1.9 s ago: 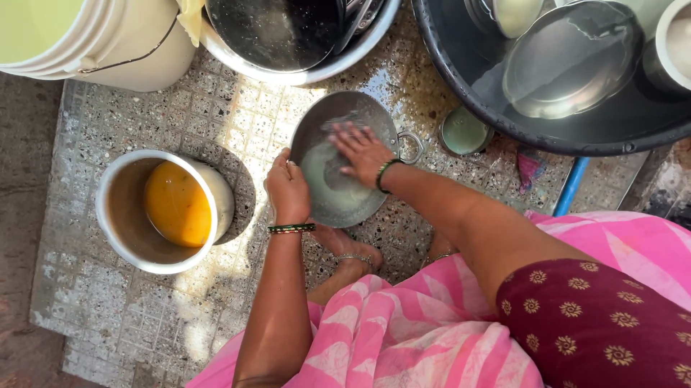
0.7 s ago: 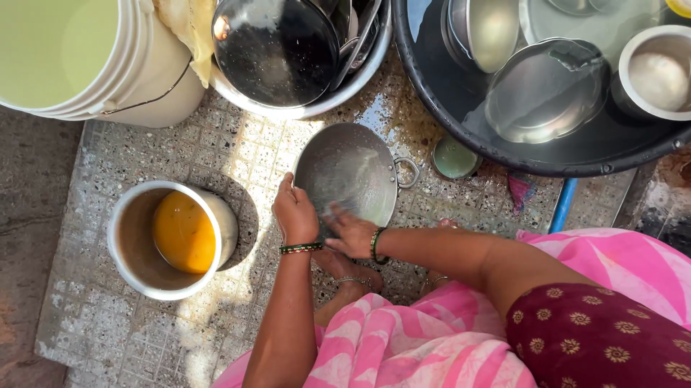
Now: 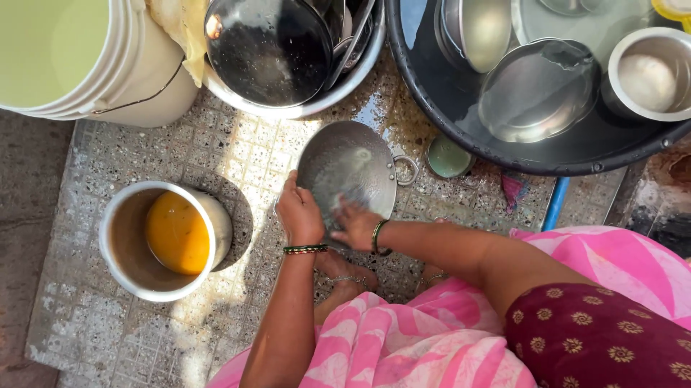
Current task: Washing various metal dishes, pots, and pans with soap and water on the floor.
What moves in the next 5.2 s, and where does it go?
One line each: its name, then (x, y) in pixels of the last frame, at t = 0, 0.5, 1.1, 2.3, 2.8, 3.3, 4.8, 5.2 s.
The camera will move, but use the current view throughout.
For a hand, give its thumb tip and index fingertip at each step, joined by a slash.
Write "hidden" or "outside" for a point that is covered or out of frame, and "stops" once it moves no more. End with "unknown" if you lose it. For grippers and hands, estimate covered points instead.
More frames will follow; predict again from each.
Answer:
small grey-green scrubber: (353, 200) (319, 178) (323, 214) hidden (328, 233) hidden hidden (369, 198)
left hand: (299, 187)/(292, 170) (300, 190)/(296, 175) (293, 188)/(292, 176) (296, 184)/(288, 166) (291, 181)/(273, 165) (293, 193)/(284, 161) (302, 202)/(284, 190) (299, 197)/(296, 190)
right hand: (335, 224)/(335, 191) (327, 217)/(317, 184) (331, 231)/(321, 200) (322, 255)/(315, 224) (346, 259)/(340, 226) (326, 248)/(318, 226) (341, 241)/(342, 234) (367, 243)/(353, 217)

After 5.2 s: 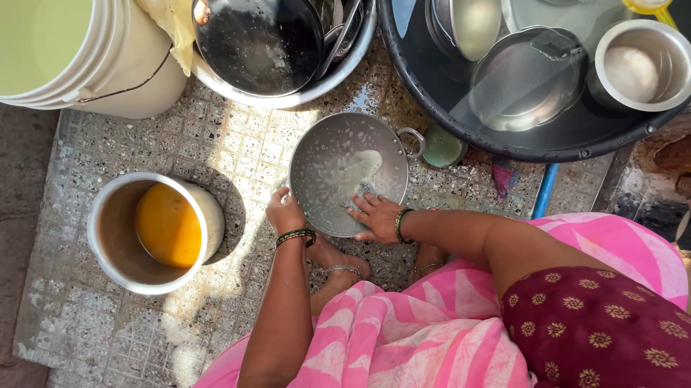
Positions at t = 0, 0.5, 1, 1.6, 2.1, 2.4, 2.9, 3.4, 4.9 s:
small metal wok with ring handles: (349, 175) (347, 181) (348, 188) (346, 175) (335, 166) (333, 173) stops
small grey-green scrubber: (362, 197) (367, 170) hidden hidden hidden hidden hidden hidden hidden
left hand: (292, 196)/(289, 189) (288, 195)/(285, 183) (298, 193)/(298, 193) (274, 168)/(274, 168) (273, 169)/(270, 171) (264, 170)/(270, 174) (268, 169)/(274, 175) (262, 171)/(272, 177) (313, 154)/(308, 183)
right hand: (361, 241)/(346, 216) (361, 215)/(349, 182) (375, 209)/(352, 197) (332, 169)/(336, 156) (306, 172)/(292, 149) (337, 133)/(329, 114) (301, 157)/(312, 131) (297, 176)/(290, 160) (327, 140)/(316, 108)

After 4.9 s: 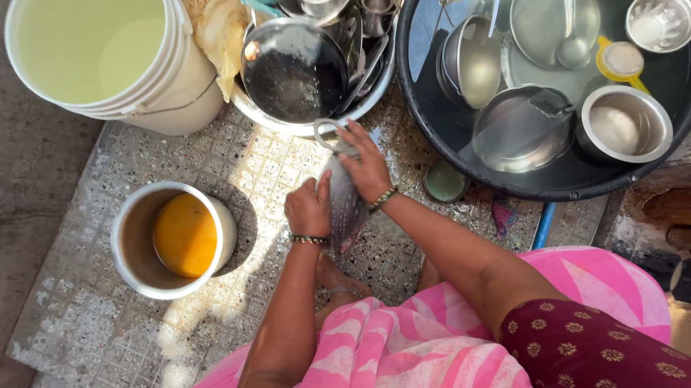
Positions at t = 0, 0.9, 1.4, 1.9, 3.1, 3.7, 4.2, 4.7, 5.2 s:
small metal wok with ring handles: (344, 194) (338, 208) (323, 204) (322, 207) (337, 201) (334, 208) (330, 205) (331, 188) (335, 212)
left hand: (326, 174)/(317, 200) (280, 188)/(272, 191) (261, 197)/(258, 201) (261, 199)/(259, 204) (255, 184)/(266, 182) (253, 188)/(271, 195) (283, 183)/(293, 210) (270, 206)/(275, 224) (296, 187)/(277, 173)
right hand: (340, 163)/(333, 135) (362, 150)/(363, 148) (349, 158)/(345, 149) (331, 169)/(329, 153) (337, 153)/(327, 142) (368, 148)/(362, 149) (340, 155)/(333, 136) (360, 136)/(357, 139) (321, 177)/(320, 169)

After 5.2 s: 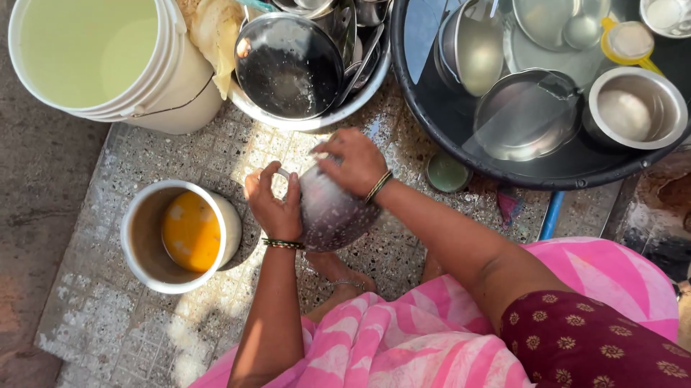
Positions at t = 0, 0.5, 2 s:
small metal wok with ring handles: (338, 203) (320, 197) (374, 182)
left hand: (299, 178)/(281, 164) (262, 186)/(256, 190) (392, 233)/(375, 239)
right hand: (325, 168)/(324, 160) (305, 186)/(300, 163) (436, 153)/(418, 166)

